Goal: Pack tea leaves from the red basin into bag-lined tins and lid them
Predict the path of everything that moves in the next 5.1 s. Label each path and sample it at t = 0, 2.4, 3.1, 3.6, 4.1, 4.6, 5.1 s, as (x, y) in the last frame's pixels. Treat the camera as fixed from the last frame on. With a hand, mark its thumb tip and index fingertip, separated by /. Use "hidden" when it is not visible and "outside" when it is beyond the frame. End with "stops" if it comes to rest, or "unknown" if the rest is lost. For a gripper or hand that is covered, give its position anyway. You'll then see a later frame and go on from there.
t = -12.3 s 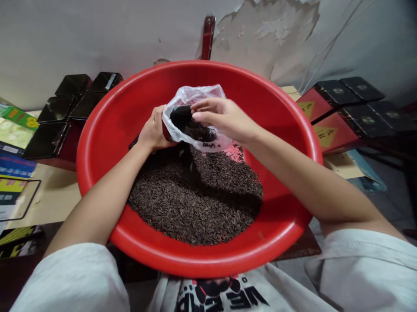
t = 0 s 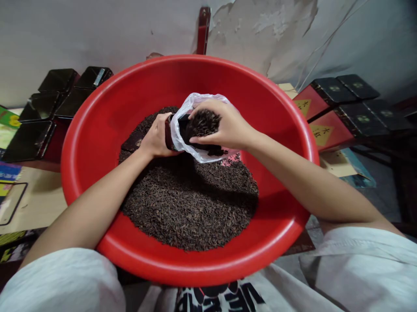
dark rectangular tea tin: (179, 133) hidden (186, 120) (191, 130) (196, 139) (199, 147) (201, 148)
translucent plastic liner bag: (203, 127) hidden (190, 95) (194, 106) (198, 115) (230, 122) (226, 127)
right hand: (189, 143)/(189, 119) (190, 139)/(194, 143) (207, 33)/(211, 40) unknown

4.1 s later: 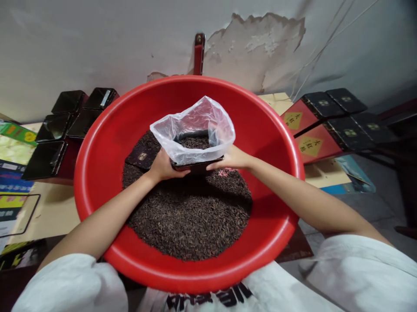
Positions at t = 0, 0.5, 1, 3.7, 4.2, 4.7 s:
dark rectangular tea tin: (194, 154) (197, 164) (198, 164) hidden hidden (196, 157)
translucent plastic liner bag: (195, 133) (222, 145) (219, 150) hidden hidden (218, 149)
left hand: (188, 171)/(181, 150) (200, 180)/(193, 147) (198, 182)/(195, 150) unknown

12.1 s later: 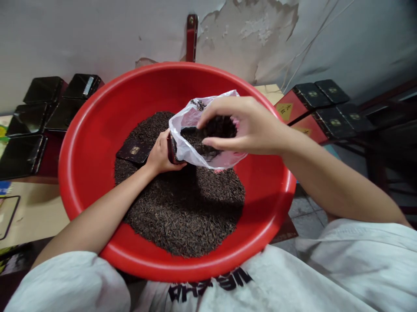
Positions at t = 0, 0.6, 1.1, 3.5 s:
dark rectangular tea tin: (189, 146) (190, 145) (190, 145) (202, 149)
handful of dark tea leaves: (220, 129) (213, 144) (213, 144) hidden
left hand: (183, 163)/(175, 133) (184, 164)/(174, 130) (183, 163)/(173, 130) (198, 165)/(196, 144)
right hand: (203, 145)/(199, 135) (199, 114)/(191, 103) (191, 91)/(190, 95) (220, 152)/(212, 134)

